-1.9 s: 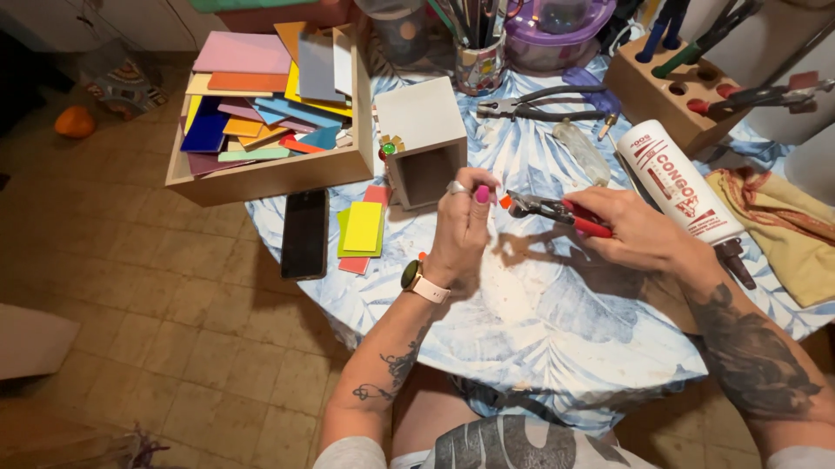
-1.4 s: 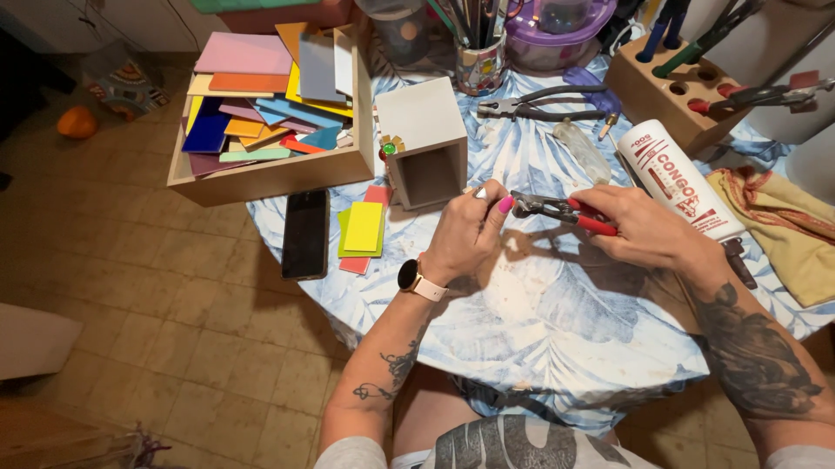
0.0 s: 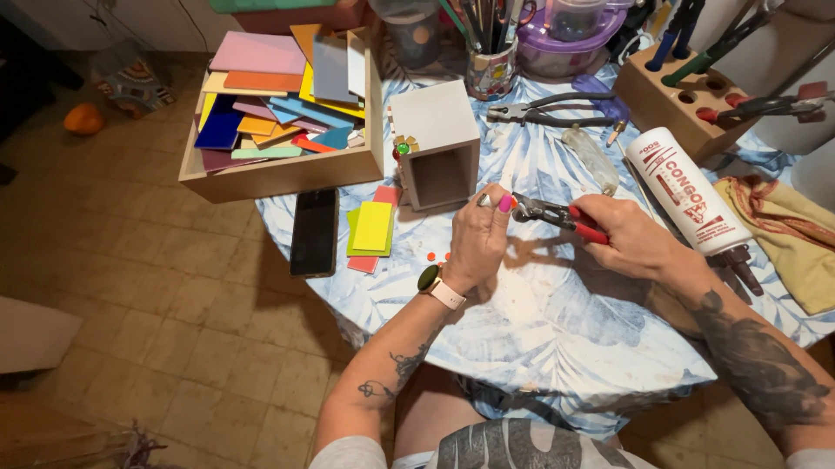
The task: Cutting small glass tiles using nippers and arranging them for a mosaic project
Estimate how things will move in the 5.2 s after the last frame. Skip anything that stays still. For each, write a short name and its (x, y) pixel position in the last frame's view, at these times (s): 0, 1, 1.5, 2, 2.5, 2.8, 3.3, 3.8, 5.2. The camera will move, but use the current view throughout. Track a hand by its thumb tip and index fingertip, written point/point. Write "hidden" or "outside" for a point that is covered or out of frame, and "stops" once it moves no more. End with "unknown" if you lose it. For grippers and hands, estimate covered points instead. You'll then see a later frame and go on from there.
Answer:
left hand: (507, 198)/(508, 217) (513, 206)/(500, 220) (511, 200)/(502, 228) (512, 204)/(498, 231) (513, 212)/(500, 224) (514, 210)/(497, 226) (511, 203)/(509, 218) stops

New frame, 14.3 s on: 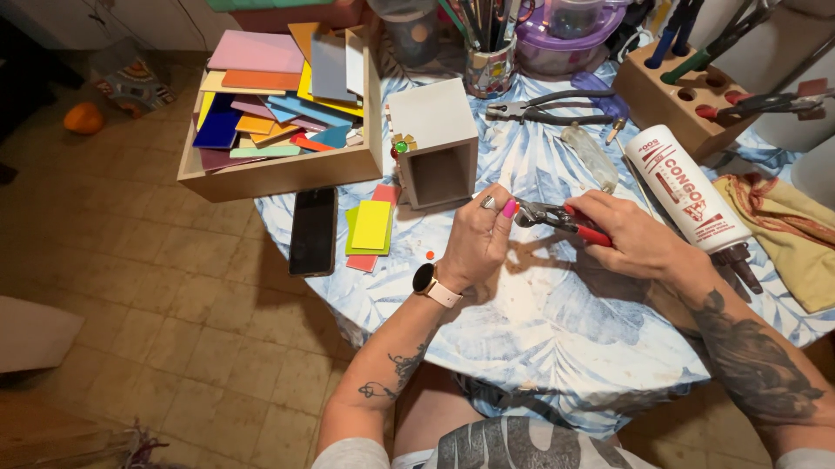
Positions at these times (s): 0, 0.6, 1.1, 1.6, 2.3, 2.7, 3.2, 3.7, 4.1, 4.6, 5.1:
red-handled tile nippers: (562, 219) (565, 219) (565, 221) (591, 196) (593, 177) (583, 192) (557, 217) stops
small orange glass tile piece: (517, 208) (517, 209) (519, 211) (528, 217) (525, 206) (503, 196) (509, 198) (512, 200) (514, 202) stops
left hand: (510, 202)/(505, 220) (510, 204)/(506, 222) (513, 206)/(508, 222) (521, 212)/(522, 231) (522, 204)/(519, 225) (491, 191)/(499, 208) (498, 192)/(501, 211) (505, 194)/(505, 212) (504, 197)/(506, 213) (506, 198)/(508, 215) (506, 203)/(499, 227)
right hand: (586, 249)/(565, 209) (588, 248)/(565, 206) (591, 249)/(568, 209) (584, 231)/(573, 215) (569, 212)/(566, 226) (585, 221)/(582, 198) (576, 243)/(562, 206) (576, 245)/(561, 204) (579, 244)/(563, 207) (584, 244)/(564, 207) (573, 240)/(569, 214)

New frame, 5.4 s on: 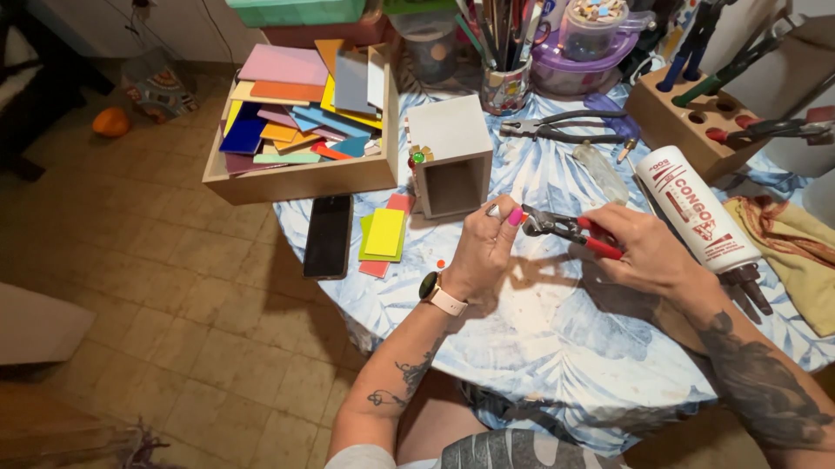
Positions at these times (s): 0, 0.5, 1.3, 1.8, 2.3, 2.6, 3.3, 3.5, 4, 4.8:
small orange glass tile piece: (523, 218) (525, 221) (525, 228) (525, 230) (524, 239) (525, 223) (527, 221) (526, 220) (525, 221) (528, 231)
left hand: (519, 212)/(502, 242) (519, 215)/(510, 230) (523, 220)/(509, 236) (523, 221)/(508, 240) (524, 229)/(511, 242) (518, 215)/(512, 233) (521, 214)/(516, 232) (519, 214)/(517, 230) (518, 214)/(512, 237) (525, 225)/(508, 240)
right hand: (582, 252)/(580, 226) (598, 259)/(574, 215) (600, 262)/(577, 222) (608, 261)/(579, 223) (604, 269)/(574, 225) (604, 263)/(578, 223) (598, 258)/(580, 219) (599, 259)/(578, 219) (591, 248)/(588, 234) (605, 264)/(579, 221)

